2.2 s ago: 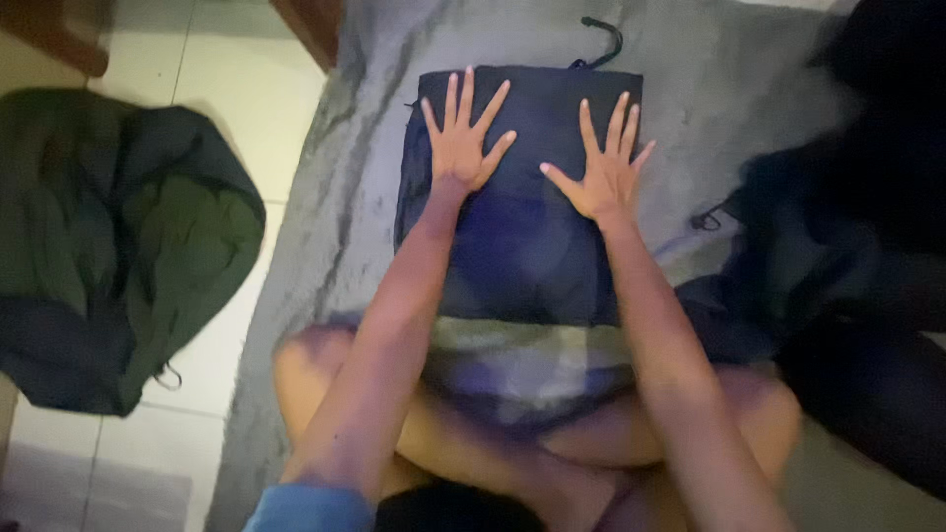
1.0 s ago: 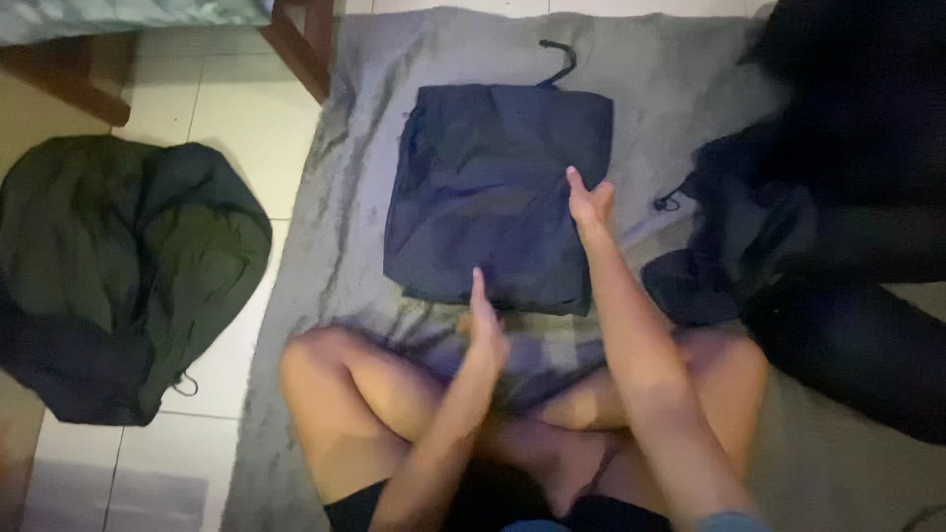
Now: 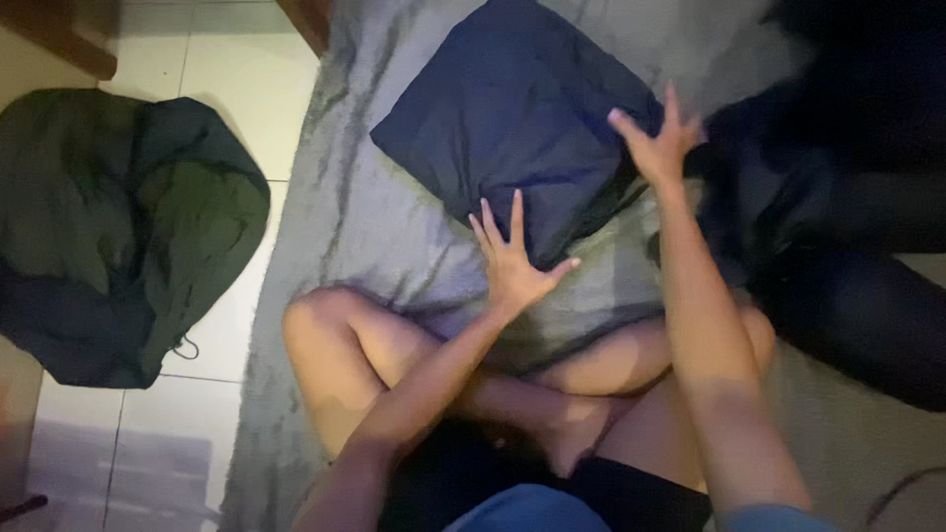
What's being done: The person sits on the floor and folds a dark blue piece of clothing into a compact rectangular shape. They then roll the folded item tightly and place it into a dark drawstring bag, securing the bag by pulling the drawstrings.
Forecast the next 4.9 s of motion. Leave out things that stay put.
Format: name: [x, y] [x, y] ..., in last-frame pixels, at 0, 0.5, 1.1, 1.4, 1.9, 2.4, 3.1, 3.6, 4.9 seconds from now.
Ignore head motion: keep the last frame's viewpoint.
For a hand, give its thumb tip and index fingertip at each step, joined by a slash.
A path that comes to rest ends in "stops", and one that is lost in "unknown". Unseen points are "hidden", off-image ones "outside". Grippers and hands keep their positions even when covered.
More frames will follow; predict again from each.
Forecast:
dark blue garment: [517, 130] [510, 135] [497, 138] [498, 140] [492, 140] [505, 140] [507, 136] [497, 142] [497, 142]
dark drawstring bag: [761, 170] [761, 170] [761, 170] [761, 170] [761, 170] [761, 170] [762, 182] [580, 196] [553, 182]
dark drawstring bag: [717, 248] [717, 248] [717, 248] [717, 248] [717, 248] [717, 248] [712, 247] [703, 225] [699, 213]
left hand: [568, 260]/[517, 191] [498, 257]/[502, 184] [529, 213]/[539, 219] [559, 224]/[545, 180] [554, 226]/[569, 212] [542, 229]/[554, 187] [562, 235]/[560, 196] [544, 259]/[523, 220] [476, 212]/[493, 179]
right hand: [618, 118]/[665, 87] [575, 200]/[597, 193] [532, 235]/[520, 197] [568, 194]/[574, 171] [536, 75]/[554, 66] [538, 106]/[556, 77] [704, 177]/[750, 134] [630, 222]/[642, 192] [647, 186]/[639, 177]

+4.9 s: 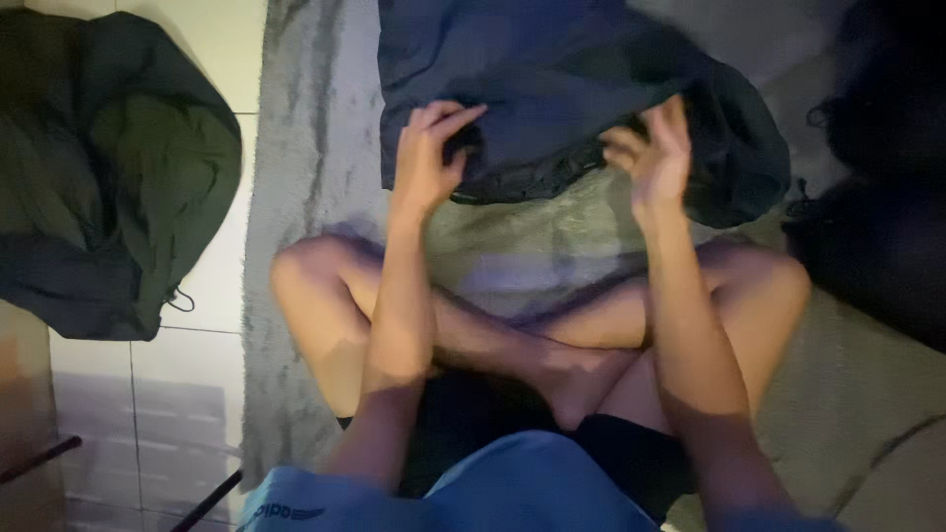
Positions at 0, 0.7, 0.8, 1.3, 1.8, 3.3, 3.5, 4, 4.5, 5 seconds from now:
dark drawstring bag: [554, 118] [598, 102] [603, 104] [602, 158] [605, 152] [665, 74] [712, 43] [779, 57] [734, 64] [724, 35]
dark drawstring bag: [724, 148] [724, 148] [724, 148] [724, 148] [724, 148] [724, 148] [752, 138] [774, 154] [752, 147] [752, 147]
left hand: [465, 155]/[483, 114] [562, 195]/[562, 178] [569, 199]/[558, 171] [563, 189]/[551, 154] [551, 196]/[534, 149] [592, 82]/[598, 33] [706, 12]/[698, 0] [698, 61]/[710, 61] [635, 100]/[635, 99] [630, 58]/[712, 27]
right hand: [670, 116]/[661, 102] [527, 211]/[543, 159] [532, 215]/[551, 148] [627, 156]/[625, 140] [655, 144]/[657, 126] [714, 102]/[743, 55] [699, 121]/[706, 96] [713, 110]/[732, 77] [757, 93]/[768, 98] [700, 82]/[738, 42]

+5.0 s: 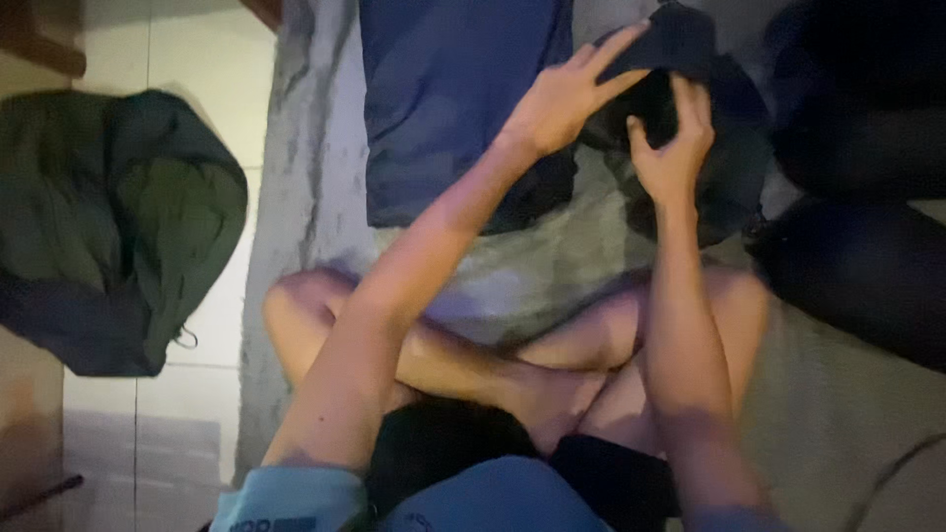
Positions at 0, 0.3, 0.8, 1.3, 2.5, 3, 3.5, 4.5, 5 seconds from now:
dark blue garment: [466, 106] [460, 119] [484, 117] [492, 102] [491, 133] [483, 138] [485, 131] [490, 126] [495, 149]
dark drawstring bag: [650, 77] [627, 91] stops
left hand: [577, 101]/[639, 71] [445, 232]/[453, 188] [447, 183]/[451, 169] [437, 175]/[450, 158] [452, 204]/[448, 203] [465, 250]/[450, 204] [462, 226]/[450, 190] [463, 176]/[438, 188] [466, 185]/[447, 205]
right hand: [640, 117]/[665, 82] [544, 200]/[540, 160] [521, 205]/[513, 164] [499, 205]/[504, 151] [515, 201]/[524, 186] [503, 204]/[515, 205] [490, 214]/[500, 178] [506, 155]/[530, 173] [513, 167]/[527, 189]

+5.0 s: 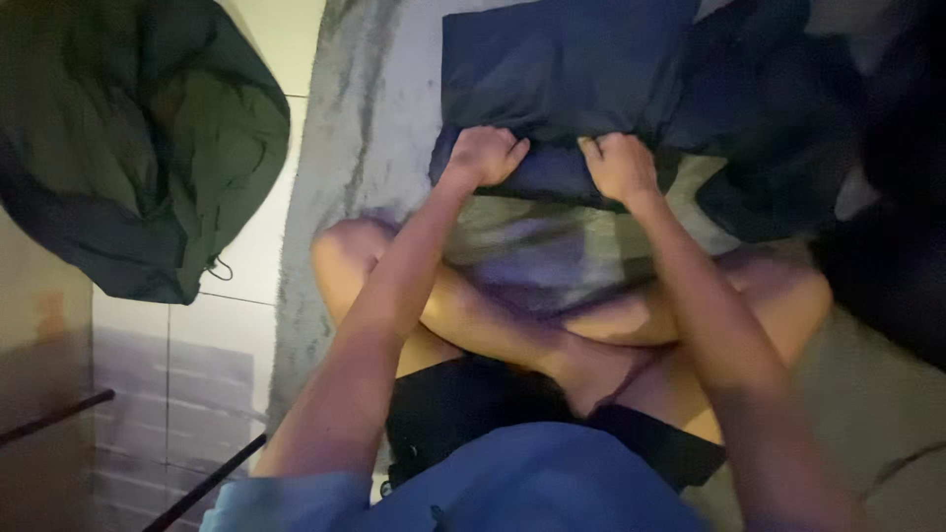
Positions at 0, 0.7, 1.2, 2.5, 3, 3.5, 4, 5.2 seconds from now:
dark blue garment: [562, 106] [566, 98] [556, 125] [552, 103] [549, 136] [549, 141] [550, 133] [543, 151]
left hand: [532, 145]/[504, 162] [530, 133]/[510, 142] [513, 204]/[495, 166] [522, 169]/[496, 147] [502, 208]/[491, 145] [491, 194]/[473, 162] [500, 187]/[477, 143] [494, 204]/[493, 131]
right hand: [588, 132]/[597, 159] [571, 178]/[584, 147] [566, 203]/[576, 167] [576, 169]/[589, 135] [569, 192]/[581, 162] [575, 195]/[584, 163] [573, 178]/[579, 143] [572, 191]/[583, 158]

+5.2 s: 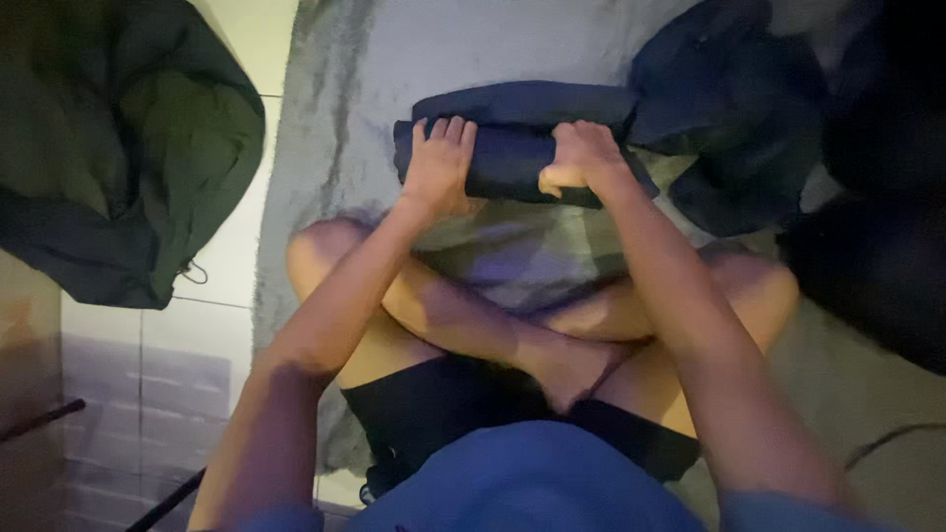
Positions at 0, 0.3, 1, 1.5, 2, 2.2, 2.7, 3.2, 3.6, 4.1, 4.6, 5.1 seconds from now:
dark blue garment: [520, 148] [516, 134] [517, 129] [525, 137] [517, 127] [519, 128] [529, 133] [539, 125] [514, 129] [511, 133] [516, 139] [581, 134]
left hand: [473, 201]/[470, 128] [481, 181]/[466, 122] [482, 165]/[472, 113] [492, 172]/[499, 86] [516, 167]/[516, 113] [520, 168]/[515, 114] [536, 160]/[507, 124] [524, 138]/[508, 149] [521, 167]/[507, 139] [503, 163]/[520, 156] [503, 165]/[525, 167] [498, 105]/[475, 59]
right hand: [550, 186]/[560, 154] [560, 166]/[567, 144] [547, 187]/[538, 100] [549, 170]/[544, 113] [549, 160]/[544, 103] [551, 170]/[559, 108] [527, 113]/[587, 75] [505, 127]/[609, 75] [491, 136]/[566, 52] [497, 106]/[566, 9] [499, 114]/[538, 25] [548, 105]/[602, 14]

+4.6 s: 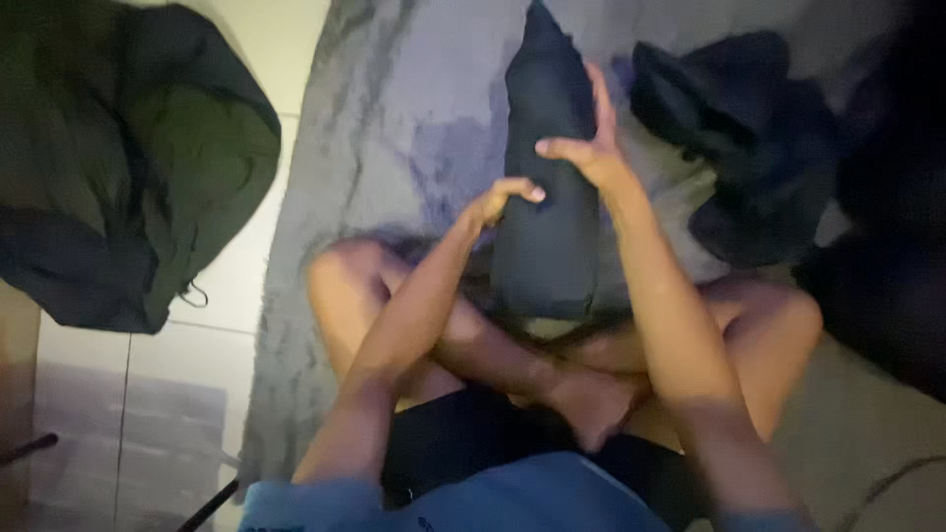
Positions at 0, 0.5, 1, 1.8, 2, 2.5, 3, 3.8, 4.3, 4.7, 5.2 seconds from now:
dark blue garment: [550, 170] [623, 169] [658, 179] [597, 187] [581, 219] [595, 235] [592, 235] [605, 246] [604, 256] [582, 240] [580, 237]
dark drawstring bag: [702, 92] [702, 92] [730, 72] [520, 95] [530, 78] [604, 90] [586, 111] [588, 123] [583, 137] [585, 115] [585, 119]
left hand: [534, 195]/[552, 198] [533, 137]/[512, 91] [634, 65]/[660, 60] [528, 68]/[589, 51] [556, 149]/[616, 119] [598, 210]/[595, 151] [610, 226]/[557, 134] [605, 224]/[565, 164] [602, 226]/[545, 183] [575, 181]/[544, 168] [544, 203]/[537, 192]
right hand: [539, 145]/[581, 62] [591, 139]/[652, 54] [634, 141]/[721, 73] [561, 171]/[580, 69] [544, 167]/[571, 91] [566, 181]/[592, 119] [567, 180]/[585, 134] [610, 189]/[609, 102] [628, 239]/[652, 151] [603, 197]/[638, 193] [609, 188]/[618, 201]

